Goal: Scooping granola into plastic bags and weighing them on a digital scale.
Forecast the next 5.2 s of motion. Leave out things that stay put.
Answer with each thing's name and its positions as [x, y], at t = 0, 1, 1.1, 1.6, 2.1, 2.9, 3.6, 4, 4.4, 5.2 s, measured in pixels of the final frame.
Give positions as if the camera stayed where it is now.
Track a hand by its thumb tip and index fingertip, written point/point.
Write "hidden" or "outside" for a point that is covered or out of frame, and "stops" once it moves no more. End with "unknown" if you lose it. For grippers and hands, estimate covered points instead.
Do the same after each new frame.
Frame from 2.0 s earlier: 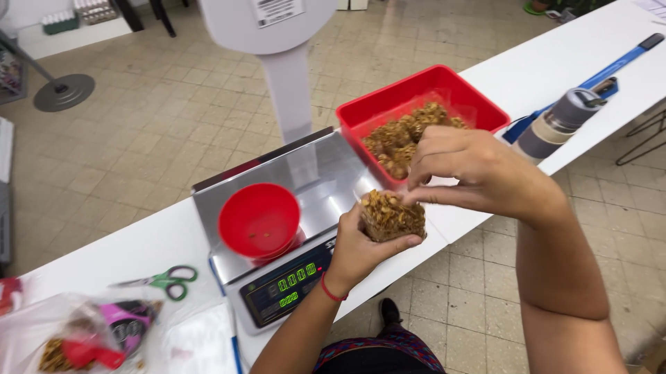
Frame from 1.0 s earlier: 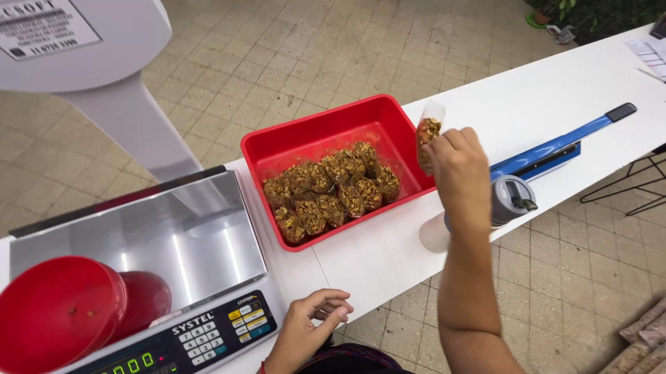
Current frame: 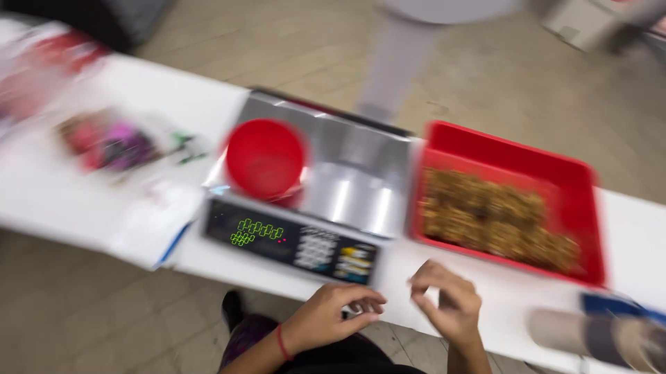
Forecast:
small clear plastic bag: hidden hidden hidden hidden [159, 218] [91, 241] [65, 265] [80, 287] [90, 298] [110, 317]
left hand: [377, 317]/[385, 305] [171, 189]/[160, 190] [171, 187]/[162, 190] [172, 190]/[164, 196] [174, 191]/[165, 197] [75, 240]/[79, 239] [57, 268]/[62, 249] [73, 264]/[82, 263] [83, 281]/[82, 289] [71, 312]/[79, 306]
right hand: [412, 295]/[409, 284] [94, 281]/[97, 280] [96, 272]/[101, 271] [94, 259]/[99, 260] [91, 263]/[99, 264] [112, 218]/[111, 228] [82, 261]/[98, 272] [93, 267]/[104, 267] [95, 283]/[104, 284] [124, 284]/[127, 296]

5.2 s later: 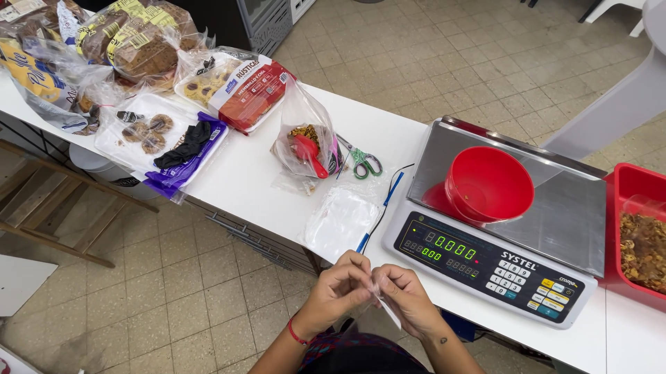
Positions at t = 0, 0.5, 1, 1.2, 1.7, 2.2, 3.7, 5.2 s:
small clear plastic bag: [383, 304] [347, 292] [365, 327] [360, 331] [280, 223] [258, 151] hidden [236, 148]
red plastic scoop: [308, 153] [308, 153] [308, 153] [308, 153] [308, 153] [304, 134] [346, 151] [341, 159]
large clear bag of granola: [304, 140] [304, 140] [304, 140] [304, 140] [304, 140] [298, 137] [315, 148] [302, 136]
left hand: [370, 293]/[372, 289] [365, 271]/[366, 272] [369, 276]/[366, 279] [358, 275]/[358, 281] [266, 202]/[274, 188] [262, 143]/[295, 128] [283, 146]/[285, 129] [234, 143]/[232, 144]
right hand: [379, 278]/[374, 289] [387, 280]/[376, 289] [400, 324]/[368, 329] [407, 329]/[345, 317] [320, 192]/[314, 172] [297, 126]/[295, 122] [336, 128]/[339, 130] [350, 143]/[349, 144]

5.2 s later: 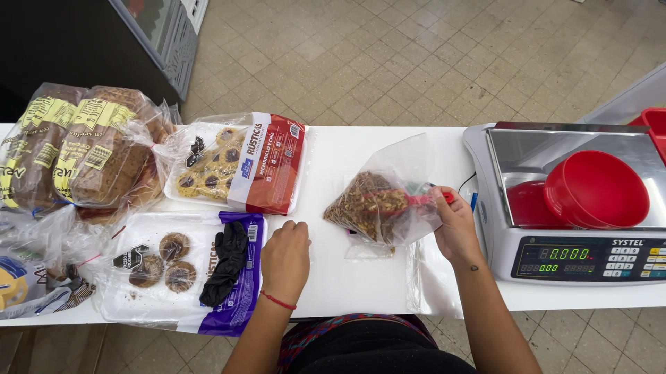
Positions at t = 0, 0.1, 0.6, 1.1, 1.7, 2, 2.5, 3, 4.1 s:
small clear plastic bag: [310, 247] [312, 249] [334, 236] [330, 229] [345, 240] [340, 242] [338, 249] [342, 254] [622, 201]
red plastic scoop: [404, 201] [408, 200] [441, 196] [493, 218] [415, 250] [394, 255] [367, 255] [386, 252] [588, 329]
left hand: [304, 242]/[302, 243] [309, 245]/[306, 245] [335, 246]/[334, 247] [314, 259]/[327, 261] [331, 271]/[335, 283] [337, 268]/[337, 282] [332, 276]/[334, 277] [335, 281]/[338, 272] outside
right hand: [435, 191]/[431, 191] [438, 194]/[437, 194] [486, 193]/[483, 191] [561, 228]/[544, 224] [465, 249]/[460, 246] [435, 257]/[434, 251] [375, 265]/[385, 252] [397, 265]/[407, 248] outside/[660, 329]

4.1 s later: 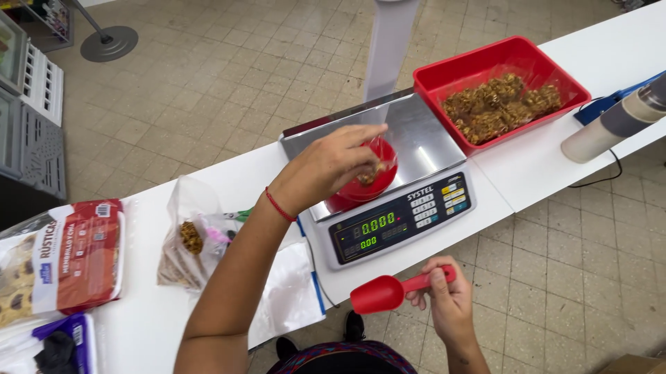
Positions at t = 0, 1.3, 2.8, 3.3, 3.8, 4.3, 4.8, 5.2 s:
red plastic scoop: [393, 291] [164, 231] [178, 251] [178, 250] [216, 242] [221, 232] [280, 228] [396, 217]
left hand: [369, 168]/[368, 172] [204, 292]/[140, 240] [150, 273]/[159, 245] [153, 279]/[147, 244] [150, 276]/[149, 244] [152, 276]/[150, 244] [146, 293]/[128, 255] [296, 215]/[296, 195]
right hand: [434, 271]/[422, 272] [178, 232]/[169, 225] [185, 243]/[188, 242] [190, 241]/[189, 240] [240, 223]/[237, 225] [253, 215]/[246, 217] [326, 216]/[316, 214] [461, 215]/[439, 211]

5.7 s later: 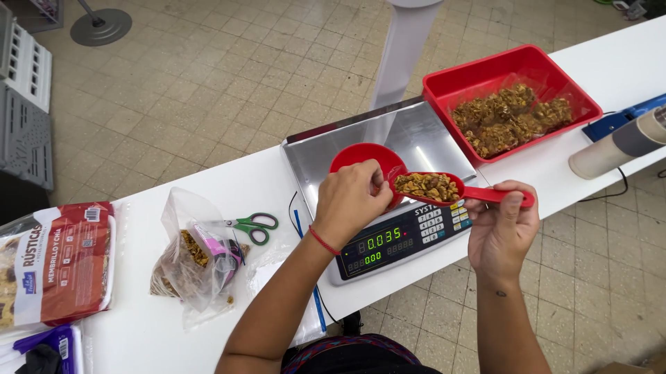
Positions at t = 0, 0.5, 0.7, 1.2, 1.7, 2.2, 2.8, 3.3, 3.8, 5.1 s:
small clear plastic bag: [389, 183] [385, 188] [374, 193] [374, 193] [374, 193] [374, 193] [374, 193] [374, 193] [374, 193] [381, 193]
red plastic scoop: [445, 189] [427, 170] [422, 227] [184, 263] [164, 257] [176, 243] [184, 247] [208, 238] [221, 239] [473, 214]
large clear bag of granola: [193, 256] [193, 256] [193, 256] [178, 256] [111, 294] [190, 262] [179, 265] [181, 264] [186, 264] [169, 259]
left hand: [381, 184]/[377, 192] [384, 180]/[375, 180] [320, 210]/[312, 203] [149, 288]/[148, 259] [131, 354]/[75, 312] [193, 296]/[138, 254] [174, 287]/[143, 256] [170, 287]/[142, 256] [171, 286]/[143, 256] [373, 222]/[387, 203]
right hand: [518, 195]/[502, 190] [424, 162]/[440, 152] [515, 230]/[486, 206] [205, 254]/[199, 248] [182, 261]/[174, 258] [186, 231]/[183, 233] [205, 228]/[200, 233] [240, 220]/[238, 223] [258, 219]/[255, 222] [553, 237]/[531, 226]

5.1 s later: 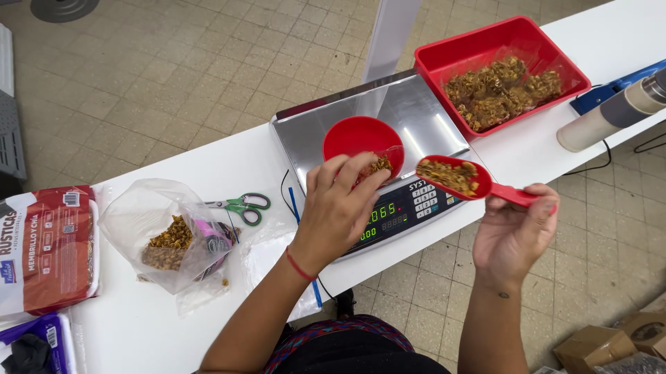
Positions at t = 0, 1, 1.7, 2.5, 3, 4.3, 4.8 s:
red plastic scoop: [470, 182] [412, 276] [148, 242] [178, 247] [187, 235] [452, 178] [433, 169]
large clear bag of granola: [164, 237] [164, 237] [166, 240] [175, 251] [168, 252] [176, 240] [177, 238]
left hand: [371, 193]/[386, 173] [287, 276]/[261, 258] [191, 287]/[124, 244] [178, 279]/[134, 243] [147, 287]/[123, 243] [137, 280]/[117, 244] [141, 277]/[121, 243]
right hand: [550, 200]/[528, 191] [478, 261]/[457, 250] [155, 249]/[150, 241] [204, 221]/[202, 224] [226, 208]/[221, 213] [527, 187]/[503, 181] [499, 177]/[493, 170]

